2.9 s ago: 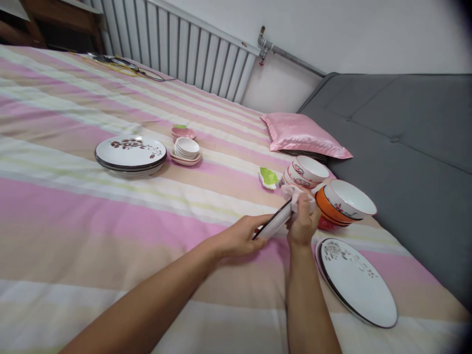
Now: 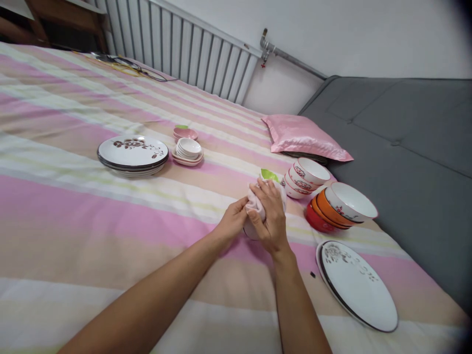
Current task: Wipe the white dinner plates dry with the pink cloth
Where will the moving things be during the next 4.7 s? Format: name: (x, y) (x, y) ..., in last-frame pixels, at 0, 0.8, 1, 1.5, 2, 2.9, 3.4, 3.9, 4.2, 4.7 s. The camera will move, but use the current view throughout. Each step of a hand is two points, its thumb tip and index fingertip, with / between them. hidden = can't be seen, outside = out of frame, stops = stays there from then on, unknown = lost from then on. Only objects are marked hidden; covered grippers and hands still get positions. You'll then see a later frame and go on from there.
small white floral plate with dark rim: (256, 218) (279, 218) (279, 218) (261, 221) (271, 222) (284, 221) (282, 214) (258, 212) (251, 215) (247, 218)
pink cloth: (260, 204) (300, 209) (301, 210) (270, 203) (287, 205) (306, 220) (302, 222) (277, 209) (258, 203) (255, 199)
left hand: (258, 207)/(262, 207) (272, 217)/(272, 226) (273, 218)/(273, 227) (267, 213)/(266, 223) (271, 219)/(272, 228) (262, 246)/(269, 238) (271, 213)/(263, 224) (251, 191)/(245, 207) (250, 192)/(246, 207) (239, 186)/(254, 190)
right hand: (250, 210)/(252, 186) (312, 197)/(302, 192) (314, 197)/(303, 191) (264, 205)/(264, 188) (278, 203)/(278, 193) (317, 202)/(309, 210) (313, 199)/(301, 201) (282, 196)/(280, 191) (261, 204)/(261, 181) (242, 210)/(236, 187)

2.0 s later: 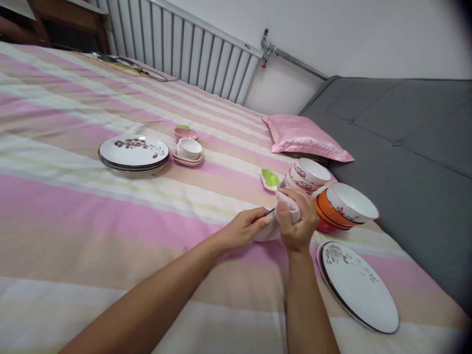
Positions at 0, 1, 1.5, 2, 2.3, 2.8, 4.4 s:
small white floral plate with dark rim: (272, 222) (285, 221) (284, 214) (259, 212) (253, 215) (249, 218) (255, 214)
pink cloth: (288, 206) (307, 220) (303, 222) (279, 210) (260, 204) (256, 199) (273, 218)
left hand: (273, 219)/(273, 228) (263, 247)/(270, 239) (273, 213)/(265, 224) (252, 191)/(246, 207) (252, 192)/(248, 208) (240, 186)/(255, 191) (245, 187)/(249, 202)
right hand: (280, 203)/(279, 193) (318, 203)/(310, 211) (315, 200)/(302, 202) (283, 197)/(282, 191) (262, 204)/(262, 181) (243, 210)/(237, 187) (271, 198)/(273, 196)

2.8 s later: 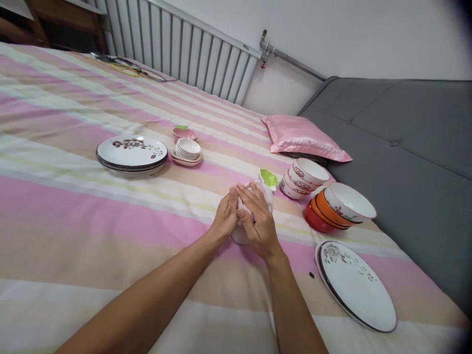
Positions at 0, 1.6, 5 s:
pink cloth: (254, 200) (270, 218) (268, 223)
left hand: (238, 186)/(253, 191) (243, 187)/(247, 203) unknown
right hand: (240, 210)/(235, 187) (269, 198)/(271, 196) (261, 202)/(270, 201)

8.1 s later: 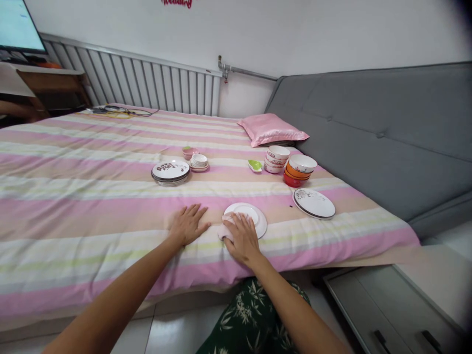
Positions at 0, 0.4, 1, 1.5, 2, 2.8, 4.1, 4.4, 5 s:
pink cloth: (227, 233) (220, 214) (242, 205) (257, 221) (240, 239) (223, 213) (237, 226) (223, 222) (230, 206)
right hand: (225, 237)/(223, 221) (218, 216)/(221, 207) (241, 204)/(241, 205) (257, 224)/(257, 214) (238, 250)/(237, 229) (217, 213)/(218, 208) (234, 229)/(234, 215) (220, 225)/(220, 214) (228, 204)/(229, 207)

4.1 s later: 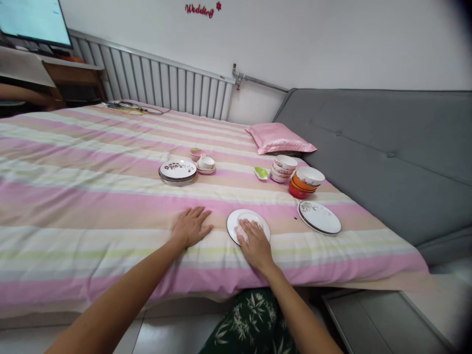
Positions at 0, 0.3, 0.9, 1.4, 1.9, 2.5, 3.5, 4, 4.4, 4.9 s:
pink cloth: (243, 233) (229, 227) (237, 211) (254, 215) (261, 230) (251, 242) (240, 210) (251, 210) (257, 213) (261, 216)
right hand: (240, 236)/(241, 221) (225, 230)/(226, 219) (235, 209)/(235, 212) (254, 212)/(253, 213) (261, 230)/(263, 221) (248, 249)/(250, 230) (238, 209)/(239, 211) (250, 208)/(252, 212) (252, 211)/(256, 212) (250, 215)/(255, 216)

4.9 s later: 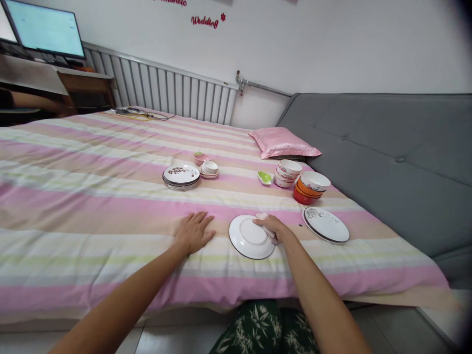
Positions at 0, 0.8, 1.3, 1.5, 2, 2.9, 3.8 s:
small white floral plate with dark rim: (252, 236) (261, 196) (243, 180) (240, 180) (247, 186) (256, 184) (256, 184)
pink cloth: (265, 222) (280, 197) (243, 189) (238, 191) (240, 188) (244, 184) (269, 181)
left hand: (215, 231)/(214, 217) (229, 210)/(224, 203) (233, 178)/(241, 181) (231, 181)/(239, 182) (236, 182)/(243, 181) (239, 182)/(245, 178) (241, 180)/(246, 178)
right hand: (254, 221)/(259, 222) (270, 192)/(273, 194) (247, 191)/(243, 185) (242, 195)/(240, 192) unknown

